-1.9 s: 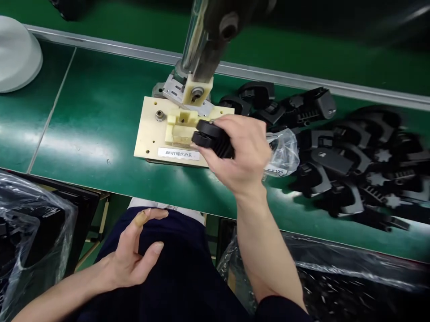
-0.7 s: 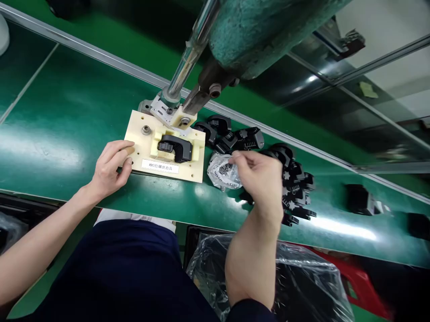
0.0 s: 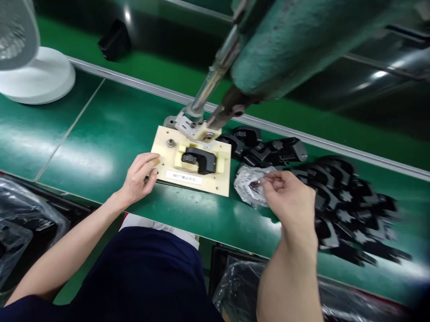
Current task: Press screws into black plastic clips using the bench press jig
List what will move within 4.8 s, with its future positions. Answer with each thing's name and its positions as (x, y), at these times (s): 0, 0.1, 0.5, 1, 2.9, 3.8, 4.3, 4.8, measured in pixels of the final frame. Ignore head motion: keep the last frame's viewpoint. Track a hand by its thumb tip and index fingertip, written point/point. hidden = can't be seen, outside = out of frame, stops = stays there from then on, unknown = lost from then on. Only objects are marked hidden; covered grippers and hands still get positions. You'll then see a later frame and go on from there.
small metal screw: hidden hidden (279, 197) (231, 213) hidden hidden (201, 148) (201, 140)
left hand: (153, 169)/(160, 164) (152, 171)/(159, 163) (173, 202)/(188, 190) (222, 220)/(229, 207) unknown
right hand: (259, 178)/(261, 178) (269, 179)/(267, 178) (285, 194)/(286, 187) (237, 214)/(245, 206) unknown

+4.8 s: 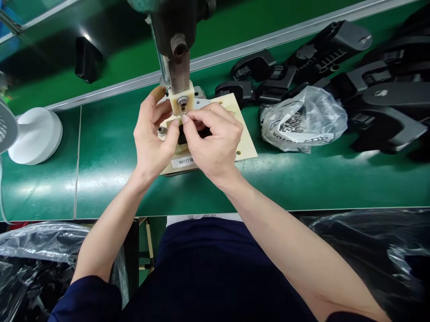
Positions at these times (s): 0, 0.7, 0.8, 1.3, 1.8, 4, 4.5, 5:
left hand: (190, 117)/(167, 86) (195, 117)/(148, 63) (192, 119)/(155, 68) (193, 114)/(153, 73) (187, 114)/(150, 74) (169, 138)/(146, 105) (145, 195)/(140, 180) (147, 197)/(151, 186)
right hand: (186, 114)/(180, 120) (186, 109)/(185, 116) (186, 108)/(187, 117) stops

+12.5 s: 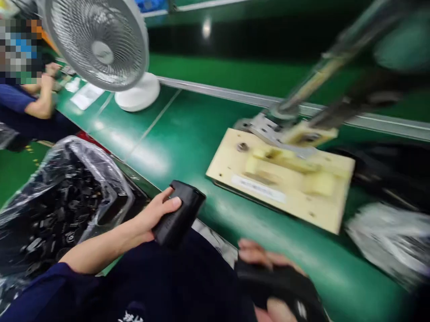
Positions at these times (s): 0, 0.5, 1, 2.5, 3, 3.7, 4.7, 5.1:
black plastic clip: hidden (256, 245) (255, 253) (220, 240) (205, 243) (198, 231) (192, 226) (189, 238)
boxy black plastic housing: (179, 215) (202, 238) (192, 231) (184, 229) (180, 235) (176, 239) (172, 228) (174, 222)
left hand: (183, 198)/(185, 193) (213, 218)/(201, 209) (201, 213)/(191, 204) (196, 214)/(187, 203) (190, 223)/(181, 204) (187, 216)/(179, 211) (184, 208)/(176, 202) (185, 219)/(170, 188)

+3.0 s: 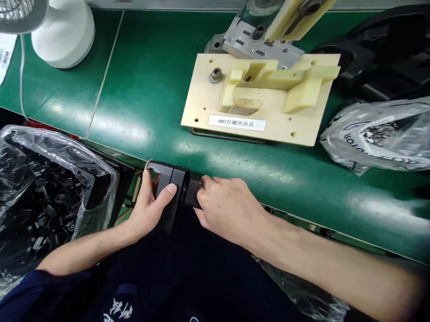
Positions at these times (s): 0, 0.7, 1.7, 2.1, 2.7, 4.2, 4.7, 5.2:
black plastic clip: (195, 191) (186, 183) (178, 181) (179, 192) (174, 200) (170, 197) (162, 196) (163, 194)
boxy black plastic housing: (167, 194) (166, 197) (159, 190) (156, 184) (153, 192) (144, 197) (140, 205) (145, 207)
left hand: (173, 179)/(163, 163) (171, 173)/(164, 171) (165, 166)/(158, 164) (166, 178)/(145, 151) (161, 185)/(132, 158) (148, 187)/(141, 171) (148, 193)/(135, 173) (149, 188)/(140, 182)
right hand: (200, 199)/(205, 200) (206, 179)/(204, 187) (196, 173)/(193, 177) (189, 203)/(195, 209) (177, 204)/(176, 199) (172, 204)/(175, 204) (173, 203)/(171, 201) (174, 204)/(170, 206)

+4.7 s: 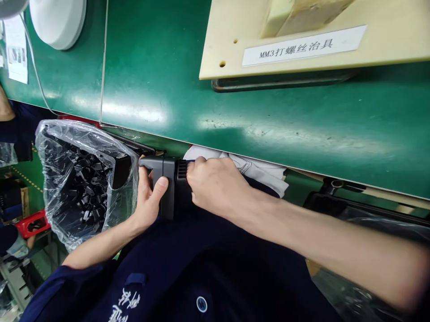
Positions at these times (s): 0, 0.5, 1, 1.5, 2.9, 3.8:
black plastic clip: (185, 176) (186, 175) (193, 186) (192, 195) (199, 212) (215, 198)
boxy black plastic housing: (160, 186) (168, 189) (171, 190) (177, 193) (182, 181) (183, 193)
left hand: (166, 173)/(152, 153) (169, 168)/(161, 164) (177, 181)/(160, 160) (181, 174)/(176, 172) (186, 186)/(151, 140) (184, 189)/(159, 151)
right hand: (198, 183)/(195, 181) (200, 184)/(195, 187) (209, 191)/(205, 189) (205, 203)/(204, 202) (200, 216)/(201, 213) (206, 195)/(218, 203)

